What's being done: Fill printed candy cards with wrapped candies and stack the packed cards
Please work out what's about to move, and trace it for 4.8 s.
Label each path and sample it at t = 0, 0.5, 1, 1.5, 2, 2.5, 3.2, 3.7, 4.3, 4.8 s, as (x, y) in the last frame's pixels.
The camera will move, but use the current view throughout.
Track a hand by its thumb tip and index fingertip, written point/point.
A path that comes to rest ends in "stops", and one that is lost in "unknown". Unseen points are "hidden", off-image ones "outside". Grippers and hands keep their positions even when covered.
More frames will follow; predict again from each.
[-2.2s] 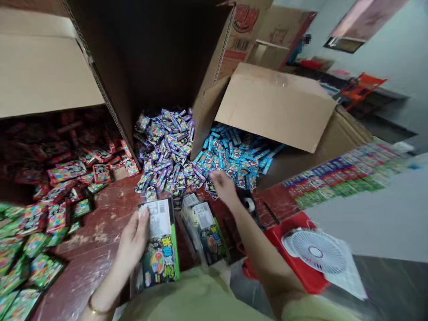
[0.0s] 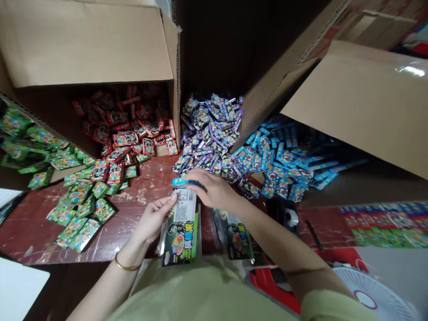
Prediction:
printed candy card in clear sleeve: (181, 226) (183, 229) (183, 234) (182, 232) (177, 224) (173, 228) (174, 231) (174, 232) (167, 235) (153, 233)
blue wrapped candy: (184, 183) (190, 190) hidden hidden hidden hidden hidden hidden hidden hidden
purple wrapped candy: hidden hidden hidden hidden (200, 151) (188, 167) (178, 188) (180, 182) (165, 201) hidden
left hand: (179, 196)/(186, 199) (185, 200)/(191, 200) (177, 198)/(173, 188) (188, 206)/(182, 192) (168, 188)/(163, 184) (179, 196)/(173, 185) (180, 203)/(165, 193) (180, 203)/(165, 194) (171, 204)/(161, 196) (145, 201)/(136, 200)
right hand: (191, 185)/(182, 180) (192, 193)/(188, 186) (190, 200)/(190, 198) (208, 155)/(202, 149) (201, 162)/(201, 154) (194, 167)/(195, 146) (171, 194)/(170, 182) (172, 172)/(179, 170) (173, 200)/(174, 204) (152, 149)/(152, 144)

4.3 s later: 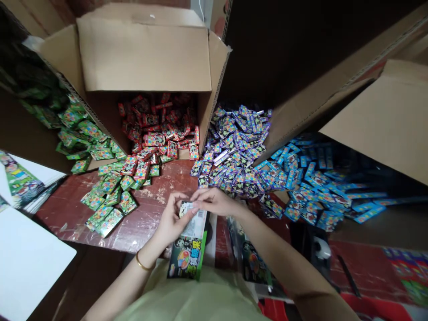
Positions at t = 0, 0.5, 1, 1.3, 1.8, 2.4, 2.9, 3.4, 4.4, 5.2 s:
printed candy card in clear sleeve: (189, 239) (174, 233) (176, 232) (177, 236) (174, 235) (183, 235) (180, 237) (180, 235) (180, 236) (184, 235)
red wrapped candy: hidden (183, 149) (180, 185) (182, 198) hidden hidden hidden hidden hidden hidden
green wrapped candy: hidden hidden hidden hidden (156, 166) (191, 193) (183, 204) hidden hidden hidden
left hand: (194, 208)/(184, 198) (169, 201)/(160, 198) (180, 202)/(168, 197) (180, 206)/(173, 198) (176, 206)/(168, 204) (188, 205)/(176, 191) (185, 207)/(176, 202) (181, 207)/(176, 202) (177, 199)/(177, 198) (189, 201)/(185, 202)
right hand: (197, 205)/(196, 209) (177, 151)/(177, 147) (182, 185)/(179, 179) (182, 191)/(182, 197) (161, 171)/(160, 170) (198, 192)/(195, 186) (192, 208)/(189, 202) (192, 206)/(192, 202) (184, 201)/(185, 200) (215, 214)/(213, 208)

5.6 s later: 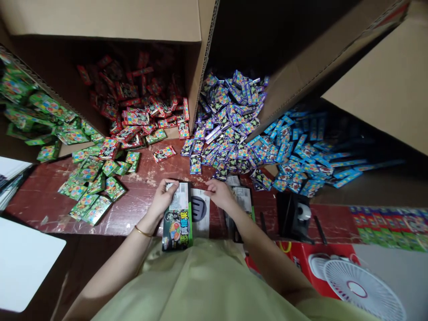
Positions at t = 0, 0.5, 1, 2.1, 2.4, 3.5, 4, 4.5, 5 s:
printed candy card in clear sleeve: (177, 216) (177, 215) (177, 215) (182, 216) (186, 184) (192, 221) stops
left hand: (180, 182)/(175, 184) (180, 181)/(176, 183) (183, 185)/(176, 183) (189, 200)/(180, 181) (118, 191)/(158, 176) (188, 188)/(181, 188) (191, 188)/(189, 187) (199, 189)/(194, 188) (203, 192)/(193, 185)
right hand: (205, 192)/(204, 186) (203, 189)/(197, 178) (207, 177)/(213, 161) (188, 181)/(187, 169) (208, 166)/(213, 156) (203, 192)/(212, 176) (200, 188)/(209, 166) (207, 186)/(209, 172) (197, 180)/(200, 180)

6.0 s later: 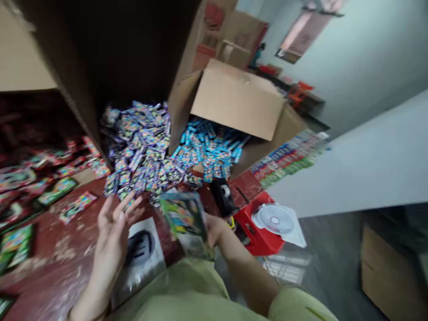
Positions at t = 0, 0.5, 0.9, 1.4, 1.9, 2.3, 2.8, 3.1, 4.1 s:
printed candy card in clear sleeve: (248, 184) (272, 167) (272, 168) hidden hidden hidden hidden hidden hidden
printed candy card in clear sleeve: (193, 222) (193, 222) (193, 222) (193, 222) (193, 222) (185, 215) (171, 232) (166, 251) (139, 229)

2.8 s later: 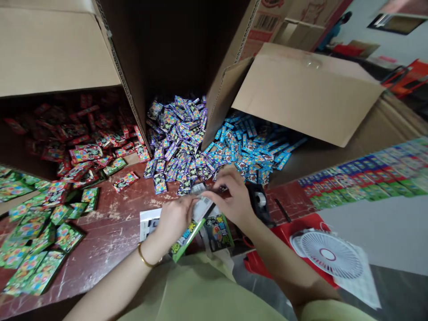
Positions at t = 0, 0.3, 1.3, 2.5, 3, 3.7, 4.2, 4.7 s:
printed candy card in clear sleeve: (193, 225) (186, 241) (166, 214) (166, 220) (163, 224) (161, 227) (163, 231) (162, 236)
blue wrapped candy: hidden hidden hidden (251, 146) (206, 171) (159, 164) (166, 185) (161, 188)
left hand: (194, 202)/(196, 199) (195, 207)/(192, 212) (166, 178)/(168, 187) (157, 193)/(163, 194) (155, 196)/(162, 197) (149, 201)/(161, 201) (153, 202)/(164, 204) (152, 205)/(162, 207)
right hand: (201, 194)/(210, 195) (207, 194)/(207, 201) (178, 213)/(188, 213) (242, 149)/(244, 145) (202, 164)/(202, 162) (160, 165)/(162, 155) (162, 180)/(159, 175) (157, 187)/(153, 184)

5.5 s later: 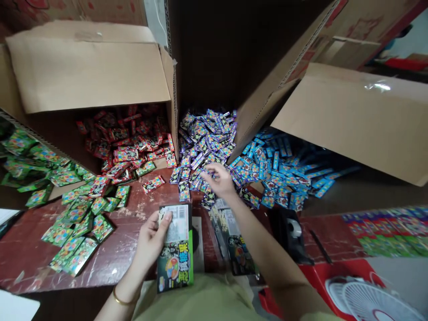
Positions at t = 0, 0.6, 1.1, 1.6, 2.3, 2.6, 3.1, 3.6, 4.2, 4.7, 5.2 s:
printed candy card in clear sleeve: (175, 247) (174, 245) (174, 251) (163, 248) (158, 249) (160, 252) (151, 253) (148, 254) (148, 256) (153, 254) (159, 254)
purple wrapped candy: (210, 174) (208, 177) (178, 199) hidden hidden hidden hidden hidden hidden hidden hidden
red wrapped candy: (153, 184) (153, 184) (153, 184) (150, 185) (155, 183) (162, 204) hidden hidden hidden hidden hidden
green wrapped candy: (122, 195) (122, 195) (122, 195) (122, 195) (122, 195) (122, 195) (122, 195) (149, 185) (170, 203) (174, 188) (161, 207)
left hand: (172, 215)/(174, 213) (169, 215)/(172, 214) (172, 219)/(175, 221) (154, 218)/(157, 211) (157, 220)/(148, 211) (159, 221)/(149, 214) (147, 223)/(139, 216) (140, 228)/(136, 217) (140, 226)/(133, 219) (147, 224)/(142, 215) (156, 224)/(146, 204)
right hand: (199, 179)/(201, 175) (206, 167)/(207, 171) (180, 199)/(176, 192) (156, 185)/(150, 180) (149, 187)/(147, 175) (151, 203)/(147, 206) (143, 195)/(146, 199) (144, 198)/(145, 182) (169, 204)/(164, 203) (165, 189)/(164, 178) (158, 207)/(155, 200)

